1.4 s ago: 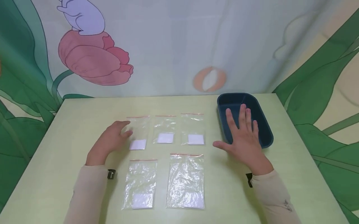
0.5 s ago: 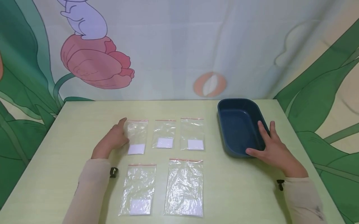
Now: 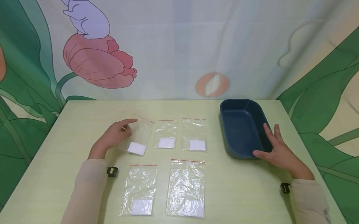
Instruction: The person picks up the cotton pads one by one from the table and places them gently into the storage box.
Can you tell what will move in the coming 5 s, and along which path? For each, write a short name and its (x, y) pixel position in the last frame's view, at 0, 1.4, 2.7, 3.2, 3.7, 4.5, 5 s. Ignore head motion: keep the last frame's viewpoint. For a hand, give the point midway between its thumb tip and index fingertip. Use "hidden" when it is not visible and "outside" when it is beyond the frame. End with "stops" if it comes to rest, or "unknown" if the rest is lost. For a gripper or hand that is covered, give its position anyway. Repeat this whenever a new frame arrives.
small clear zip bag with cotton pad: (138, 135) (155, 119) (235, 121) (245, 128) (246, 128) (241, 129) (241, 129)
left hand: (137, 124) (153, 108) (229, 108) (236, 114) (236, 118) (177, 116) (159, 124)

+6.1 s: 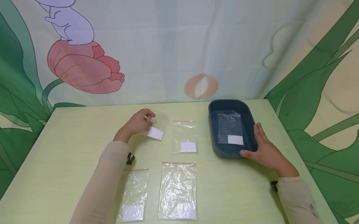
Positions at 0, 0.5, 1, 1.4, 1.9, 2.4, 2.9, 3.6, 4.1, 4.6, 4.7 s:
small clear zip bag with cotton pad: (157, 126) (155, 123) (155, 121) (158, 119) (170, 115) (179, 115) (188, 113) (212, 113) (228, 120) (234, 124) (235, 124)
left hand: (156, 119) (154, 117) (154, 115) (156, 113) (167, 109) (176, 108) (184, 106) (206, 105) (221, 110) (229, 114) (230, 114)

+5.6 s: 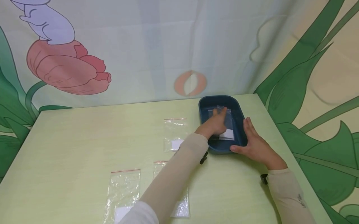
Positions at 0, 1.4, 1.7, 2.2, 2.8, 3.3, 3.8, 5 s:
small clear zip bag with cotton pad: (175, 134) (175, 134) (175, 134) (175, 134) (175, 134) (175, 136) (176, 133) (183, 116)
left hand: (221, 116) (217, 119) (217, 118) (217, 116) (170, 115) (167, 122) (173, 119) (182, 104)

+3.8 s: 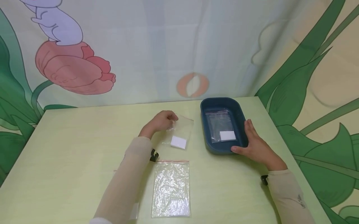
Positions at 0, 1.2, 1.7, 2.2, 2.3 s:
small clear zip bag with cotton pad: (179, 132) (186, 115) (196, 103) (203, 104) (204, 104)
left hand: (175, 119) (184, 105) (190, 97) (194, 98) (195, 99)

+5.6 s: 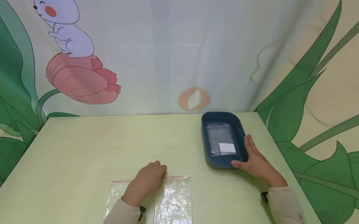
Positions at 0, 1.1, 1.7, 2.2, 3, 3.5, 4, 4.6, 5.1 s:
large clear zip bag with cotton pad: (174, 202) (172, 173) (174, 159) (177, 152) (223, 131) (225, 132) (225, 134) stops
left hand: (165, 171) (171, 152) (169, 145) (171, 141) (211, 116) (215, 115) (214, 118) (215, 124) (217, 122)

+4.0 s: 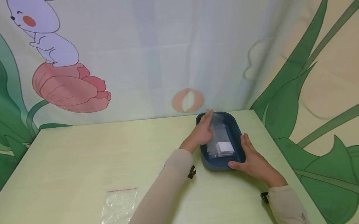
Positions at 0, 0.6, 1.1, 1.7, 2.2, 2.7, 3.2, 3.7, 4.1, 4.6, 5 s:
medium clear zip bag with cotton pad: (119, 210) (119, 210) (119, 210) (119, 210) (119, 210) (119, 210) (119, 210) (120, 210) (123, 200) (127, 185) (132, 177)
left hand: (209, 119) (210, 124) (212, 122) (216, 133) (211, 133) (162, 167) (121, 189) (123, 178) (124, 170) (127, 166) (132, 160)

